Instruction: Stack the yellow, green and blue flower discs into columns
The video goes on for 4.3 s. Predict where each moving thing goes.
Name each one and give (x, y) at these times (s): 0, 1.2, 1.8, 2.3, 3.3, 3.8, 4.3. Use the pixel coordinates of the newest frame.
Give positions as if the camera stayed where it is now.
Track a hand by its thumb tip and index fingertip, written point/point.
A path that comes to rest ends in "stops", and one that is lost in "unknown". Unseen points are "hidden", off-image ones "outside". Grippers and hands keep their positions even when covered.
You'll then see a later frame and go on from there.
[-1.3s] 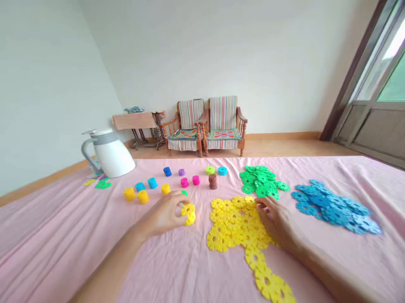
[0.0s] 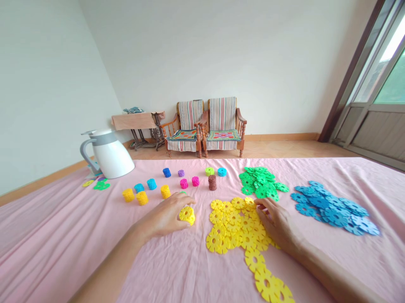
yellow flower disc: (213, 242) (184, 208) (187, 213) (187, 214) (187, 214) hidden hidden
yellow flower disc: hidden (220, 234) (220, 234) (219, 235) (179, 206) (181, 213) (176, 212)
left hand: (187, 222)/(197, 206) (185, 214)/(186, 205) (188, 219)/(192, 205) (222, 246)/(225, 234) (183, 211)/(182, 203) (185, 221)/(186, 211) (170, 218)/(182, 208)

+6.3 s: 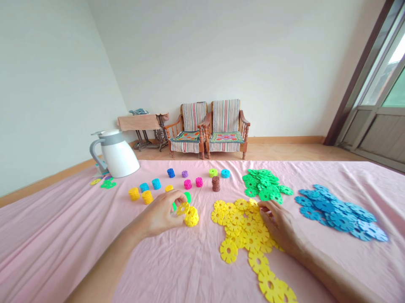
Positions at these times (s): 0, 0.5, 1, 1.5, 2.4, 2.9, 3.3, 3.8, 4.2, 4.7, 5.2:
yellow flower disc: (182, 208) (189, 211) (189, 212) (190, 213) hidden hidden hidden hidden hidden hidden hidden
yellow flower disc: (228, 251) (228, 251) (228, 251) (228, 247) (188, 210) (189, 212) (189, 213) (189, 212) (189, 212) hidden hidden
yellow flower disc: hidden hidden hidden hidden (218, 216) (218, 216) (218, 216) (219, 223) (220, 229) (205, 218) (188, 210)
left hand: (185, 216)/(186, 206) (186, 218)/(193, 209) (191, 211)/(197, 201) (230, 263)/(227, 251) (188, 216)/(189, 204) (190, 218)/(190, 207) (196, 212)/(197, 201) (218, 228)/(224, 221) (220, 240)/(225, 227) (206, 226)/(208, 213) (188, 217)/(190, 206)

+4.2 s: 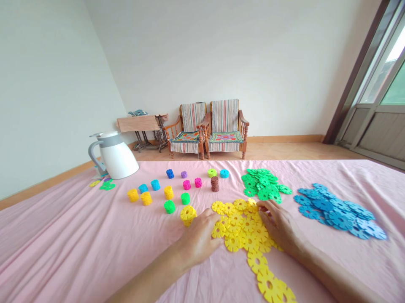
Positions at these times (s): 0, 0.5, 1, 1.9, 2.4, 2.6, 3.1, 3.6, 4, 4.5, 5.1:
yellow flower disc: (219, 229) (205, 218) (187, 211) stops
left hand: (219, 240)/(225, 227) (205, 226)/(207, 214) (187, 217)/(190, 207) (169, 225)/(173, 233) (170, 226)/(176, 231) (171, 226)/(177, 230) (174, 227)/(180, 231) (174, 222)/(179, 231) (205, 267)/(203, 279) (202, 268)/(201, 278) (203, 270)/(203, 279)
right hand: (261, 212)/(255, 208) (261, 211)/(255, 207) (262, 211)/(256, 209) (246, 206)/(239, 206) (207, 219)/(200, 220) (205, 220)/(201, 223) (203, 219)/(200, 222) (232, 198)/(225, 197) (249, 205)/(242, 204) (216, 211)/(214, 203) (220, 211)/(217, 205)

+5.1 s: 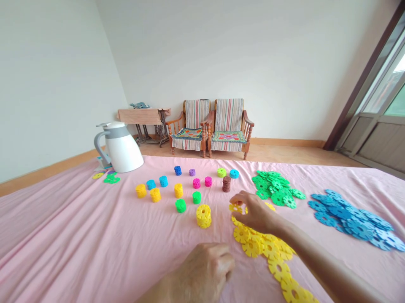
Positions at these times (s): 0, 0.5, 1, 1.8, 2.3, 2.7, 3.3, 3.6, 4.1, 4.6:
yellow flower disc: (236, 208) (219, 207) (219, 207) (219, 207) (219, 207) (219, 207) hidden hidden hidden hidden
yellow flower disc: (238, 220) (238, 220) (238, 218) (234, 213) (236, 215) (236, 214) (219, 206) stops
yellow flower disc: (242, 235) (242, 235) (242, 235) (242, 235) (242, 235) (242, 235) (242, 235) (242, 235) (236, 233) (234, 243)
right hand: (236, 212)/(232, 206) (226, 206)/(222, 201) (247, 224)/(235, 214) (238, 221)/(234, 216) (239, 224)/(236, 214) (238, 223)/(235, 213) (220, 211)/(218, 204) (225, 213)/(221, 204) (240, 243)/(234, 234) (246, 234)/(237, 232)

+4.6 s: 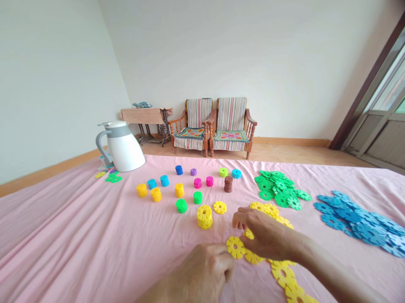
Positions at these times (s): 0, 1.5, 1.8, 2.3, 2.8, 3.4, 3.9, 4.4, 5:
yellow flower disc: (235, 247) (234, 262) (230, 259) (234, 262) stops
yellow flower disc: hidden (246, 246) (238, 248) (230, 243) (239, 234) (219, 205) stops
left hand: (218, 274)/(225, 287) (233, 271)/(239, 263) (239, 267)/(238, 231) (238, 245)/(232, 229) (233, 246)/(229, 237) (225, 260)/(226, 267) stops
right hand: (248, 237)/(239, 235) (255, 219)/(263, 231) (242, 238)/(251, 254) (244, 259)/(232, 237) (245, 246)/(235, 230) (221, 212)/(220, 203) (221, 212)/(220, 204) (253, 247)/(240, 231) (252, 242)/(242, 238)

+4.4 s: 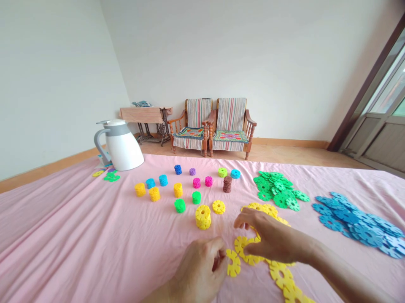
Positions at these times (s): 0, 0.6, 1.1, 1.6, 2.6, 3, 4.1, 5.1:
yellow flower disc: (242, 246) (245, 248) (245, 249) (245, 250) (218, 206) (218, 206) (219, 207) hidden
yellow flower disc: hidden hidden hidden hidden (248, 250) (248, 250) (243, 246) (218, 205)
right hand: (251, 248)/(238, 232) (250, 243)/(240, 238) (259, 268)/(239, 245) (258, 266)/(241, 249) (219, 211)/(219, 203) (221, 213)/(219, 201) (253, 259)/(243, 244) (222, 209)/(219, 204)

